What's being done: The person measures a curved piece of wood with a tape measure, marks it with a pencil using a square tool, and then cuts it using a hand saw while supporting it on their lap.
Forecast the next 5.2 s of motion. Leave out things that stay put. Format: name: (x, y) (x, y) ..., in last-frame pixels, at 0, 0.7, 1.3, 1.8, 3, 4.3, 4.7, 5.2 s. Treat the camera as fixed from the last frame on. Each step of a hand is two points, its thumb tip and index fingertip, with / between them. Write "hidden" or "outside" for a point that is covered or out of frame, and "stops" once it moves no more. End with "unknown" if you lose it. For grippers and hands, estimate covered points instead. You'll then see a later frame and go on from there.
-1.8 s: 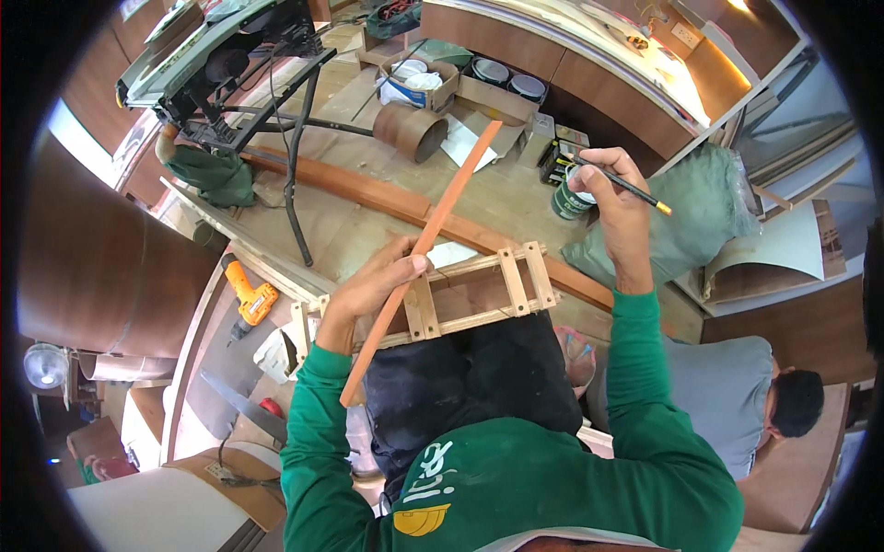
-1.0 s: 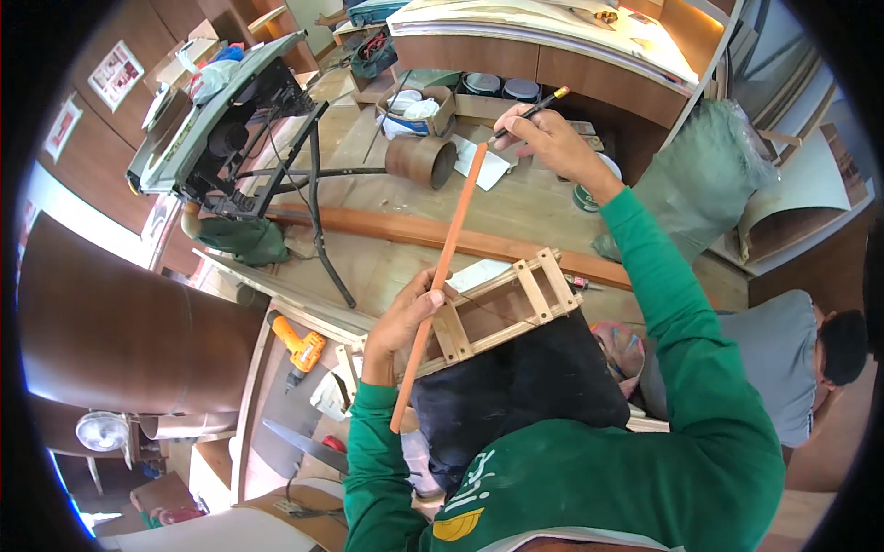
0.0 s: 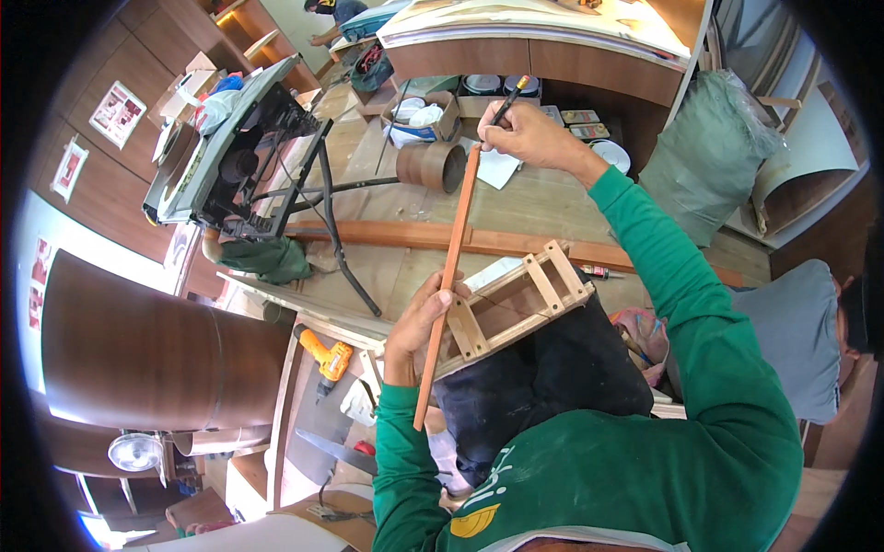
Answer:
long reddish wood strip: (447, 280) (452, 279) (451, 281) (450, 282) (437, 278) (436, 282) (416, 268) (409, 272)
black pencil with yellow end: (504, 108) (505, 103) (500, 104) (497, 101) (526, 247) (533, 248) (537, 245) (550, 269)
left hand: (450, 293)/(463, 276) (457, 298)/(462, 277) (457, 296)/(461, 275) (454, 297)/(460, 276) (438, 287)/(450, 273) (439, 281)/(449, 270) (425, 263)/(417, 253) (391, 259)/(384, 250)
right hand: (482, 133)/(488, 138) (481, 131)/(487, 135) (480, 132)/(488, 137) (480, 133)/(487, 138) (513, 248)/(515, 245) (516, 247)/(517, 245) (515, 243)/(514, 241) (510, 286)/(500, 252)

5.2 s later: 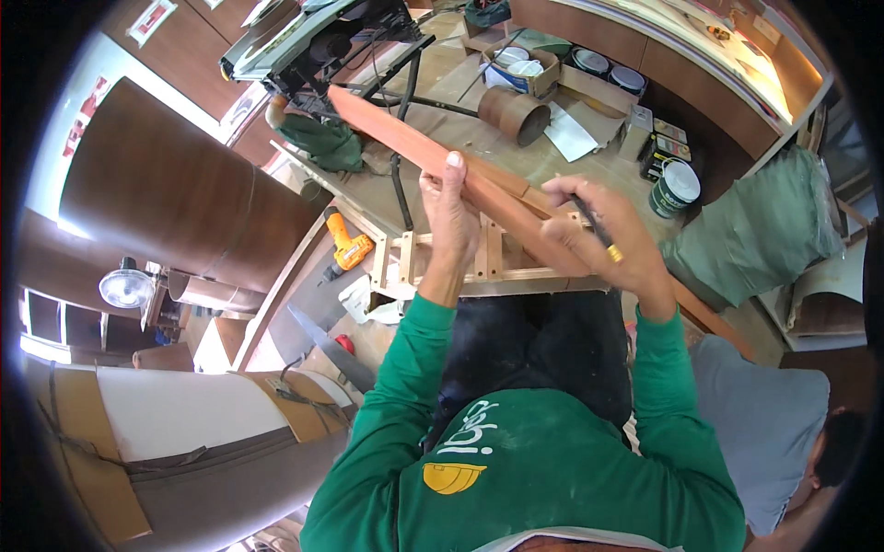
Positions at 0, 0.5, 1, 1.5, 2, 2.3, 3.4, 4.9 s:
long reddish wood strip: (463, 177) (519, 102) (744, 260) (568, 252) (594, 235) (588, 230) (552, 251) (554, 260)
black pencil with yellow end: (594, 225) (696, 212) (810, 287) (670, 275) (689, 270) (607, 175) (332, 337) hidden
wooden miter box: (486, 248) (486, 248) (495, 249) (494, 249) (480, 255) (480, 254) (504, 264) (507, 257)
left hand: (450, 160)/(445, 155) (504, 190)/(488, 154) (473, 275)/(457, 242) (452, 274)/(443, 231) (461, 256)/(472, 227) (447, 227)/(442, 177) (332, 343)/(325, 345) (386, 347)/(353, 337)
right hand: (552, 222)/(554, 191) (644, 191)/(659, 151) (798, 253)/(796, 261) (650, 259)/(654, 239) (673, 236)/(688, 206) (639, 197)/(626, 169) (611, 257)/(616, 213) (620, 250)/(621, 209)

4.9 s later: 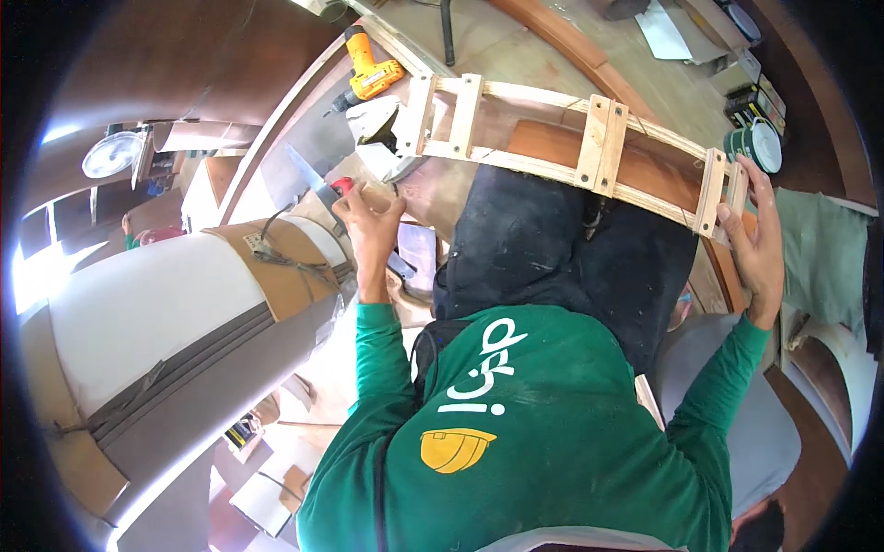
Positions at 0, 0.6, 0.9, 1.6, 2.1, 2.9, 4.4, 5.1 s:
long reddish wood strip: (642, 168) (645, 180) (641, 160) (630, 158) (648, 162) (652, 164) (676, 160) (649, 152)
wooden miter box: (601, 145) (596, 138) (596, 138) (596, 138) (596, 138) (596, 138) (596, 138) (577, 133)
short plywood block: (412, 204) (310, 234) (375, 193) (444, 206) (450, 210) (595, 241) (619, 252) (787, 278)
left hand: (399, 201)/(359, 184) (252, 210)/(230, 164) (324, 154)/(301, 83) (413, 162)/(394, 121) (413, 167)/(405, 126) (578, 200)/(552, 151) (598, 223)/(566, 176) (500, 112)/(513, 60)
right hand: (724, 205)/(740, 160) (733, 257)/(744, 216) (742, 226)/(745, 212) (735, 216)/(742, 205) (752, 225)/(757, 216) (745, 226)/(769, 207) (722, 291)/(755, 237) (796, 329)/(802, 322)

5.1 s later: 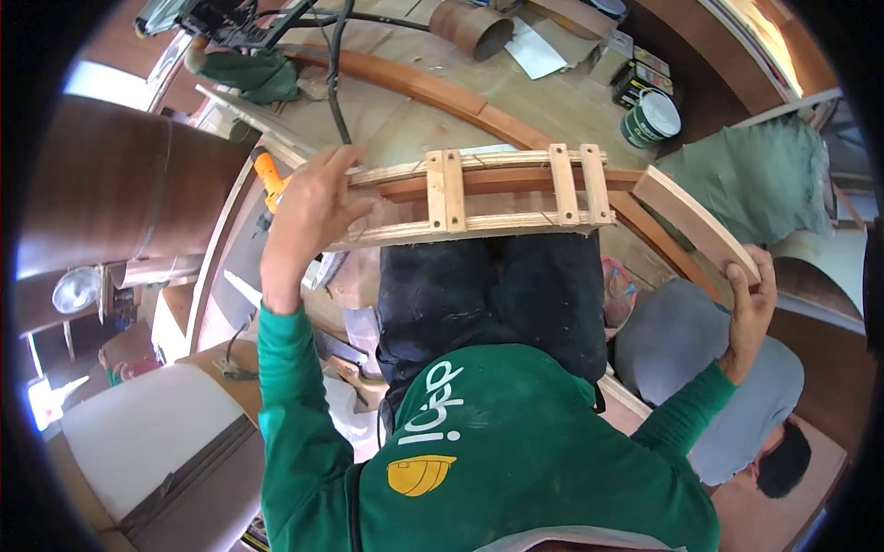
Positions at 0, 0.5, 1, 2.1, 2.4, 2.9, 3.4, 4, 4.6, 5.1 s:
long reddish wood strip: (511, 181) (520, 177) (527, 180) (525, 179) (526, 179) (619, 190) (655, 201) (550, 182) (521, 181) (526, 181)
wooden miter box: (446, 192) (457, 192) (473, 197) (452, 197) (451, 196) (445, 196) (443, 194) (449, 194) (461, 193) (478, 188)
short plywood block: (698, 222) (699, 229) (692, 282) (473, 314) stops
left hand: (371, 202)/(365, 154) (389, 201)/(380, 175) (396, 201)/(389, 179) (392, 205)/(385, 178) (387, 204)/(381, 177) (390, 198)/(380, 173) (390, 194)/(381, 174) (395, 205)/(388, 172) (395, 200)/(390, 174) (410, 196)/(399, 171)
right hand: (732, 263)/(738, 253) (739, 268)/(742, 257) (754, 266)/(744, 257) (646, 215)/(652, 189) (613, 184)/(615, 162) (725, 215)/(730, 205) (750, 230)/(756, 217) (629, 191)/(635, 177) (617, 188)/(615, 174) (635, 186)/(627, 172)

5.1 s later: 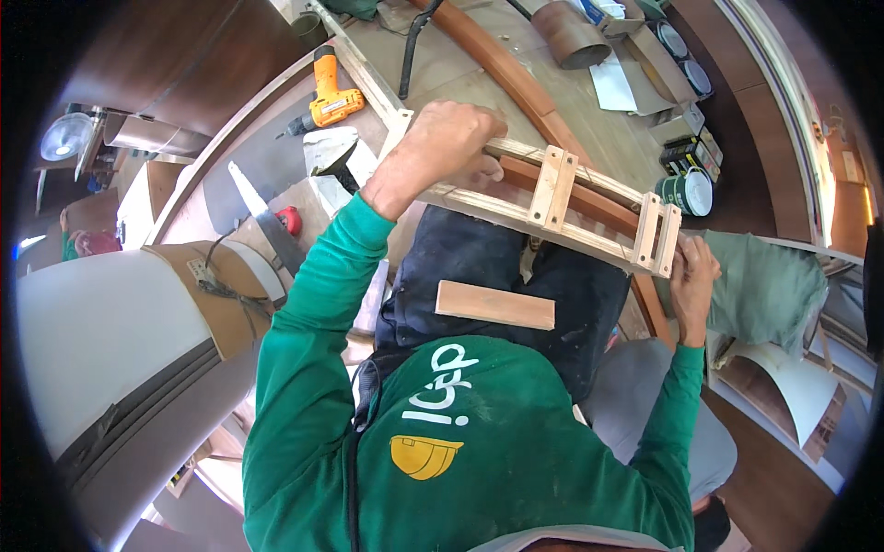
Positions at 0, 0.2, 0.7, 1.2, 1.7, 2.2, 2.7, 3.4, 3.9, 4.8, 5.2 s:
long reddish wood strip: (591, 204) (591, 204) (594, 203) (599, 207) (598, 206) (594, 205) (600, 203) (615, 208) (610, 207) (615, 213) (617, 211)
wooden miter box: (551, 190) (555, 190) (559, 192) (563, 195) (562, 195) (556, 191) (540, 191) (535, 181) (536, 183) (527, 194) (527, 196)
short plywood block: (496, 305) (496, 305) (496, 305) (496, 305) (496, 305) (496, 305) (496, 305) (495, 308) (527, 290) (553, 298) (576, 308)
left hand: (490, 169)/(489, 139) (484, 166)/(495, 137) (485, 162)/(498, 138) (495, 165)/(500, 142) (506, 172)/(502, 141) (517, 177)/(508, 147) (507, 173)/(498, 150) (510, 169)/(497, 141) (511, 173)/(493, 141) (499, 176)/(494, 150) (500, 177)/(495, 151)
right hand: (677, 253)/(677, 239) (679, 252)/(678, 237) (682, 254)/(682, 236) (685, 256)/(684, 241) (683, 257)/(685, 242) (679, 253)/(680, 237) (676, 243)/(691, 226) (541, 328)/(541, 299) (558, 341)/(555, 315) (571, 322)/(564, 305) (576, 322)/(567, 301)

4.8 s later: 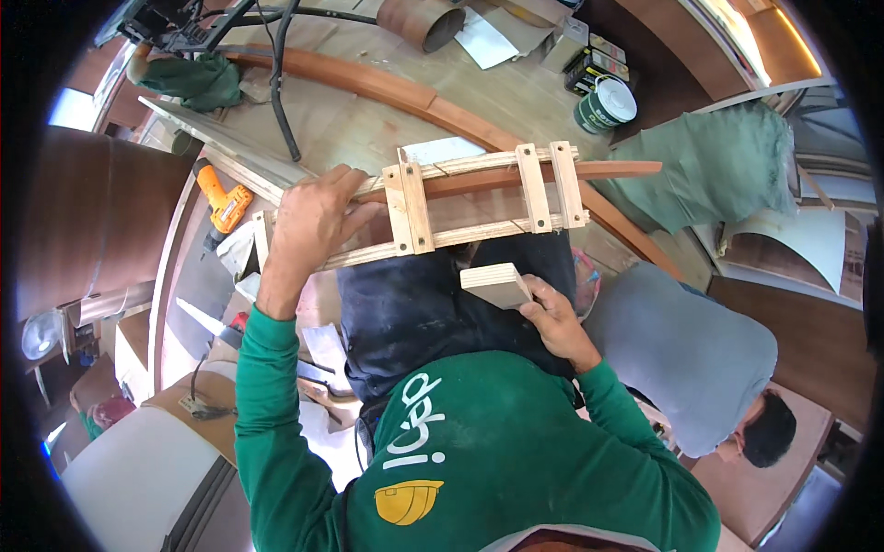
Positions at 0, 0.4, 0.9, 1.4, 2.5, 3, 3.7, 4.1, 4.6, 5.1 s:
long reddish wood strip: (508, 177) (509, 177) (498, 180) (498, 178) (504, 177) (496, 176) (500, 186) (497, 187) (505, 194) (514, 195)
wooden miter box: (409, 208) (408, 211) (400, 214) (399, 210) (403, 212) (400, 213) (399, 223) (395, 219) (399, 225) (422, 220)
short plywood block: (499, 286) (528, 284) (506, 305) (645, 206) (557, 198) (544, 193) (546, 200) (540, 204) (545, 212) hidden
left hand: (374, 207)/(358, 186) (374, 209)/(357, 188) (366, 210)/(353, 186) (368, 209)/(354, 186) (369, 209)/(357, 184) (367, 212)/(354, 185) (365, 219)/(353, 191) (362, 213)/(352, 185) (365, 216)/(358, 186) (341, 236)/(336, 220)
right hand: (521, 305)/(510, 289) (528, 300)/(512, 282) (551, 298)/(537, 284) (688, 228)/(683, 209) (554, 196)/(553, 205) (542, 184)/(539, 192) (540, 194)/(537, 204) (540, 205)/(536, 210) (550, 210)/(542, 214) (564, 206)/(558, 207)

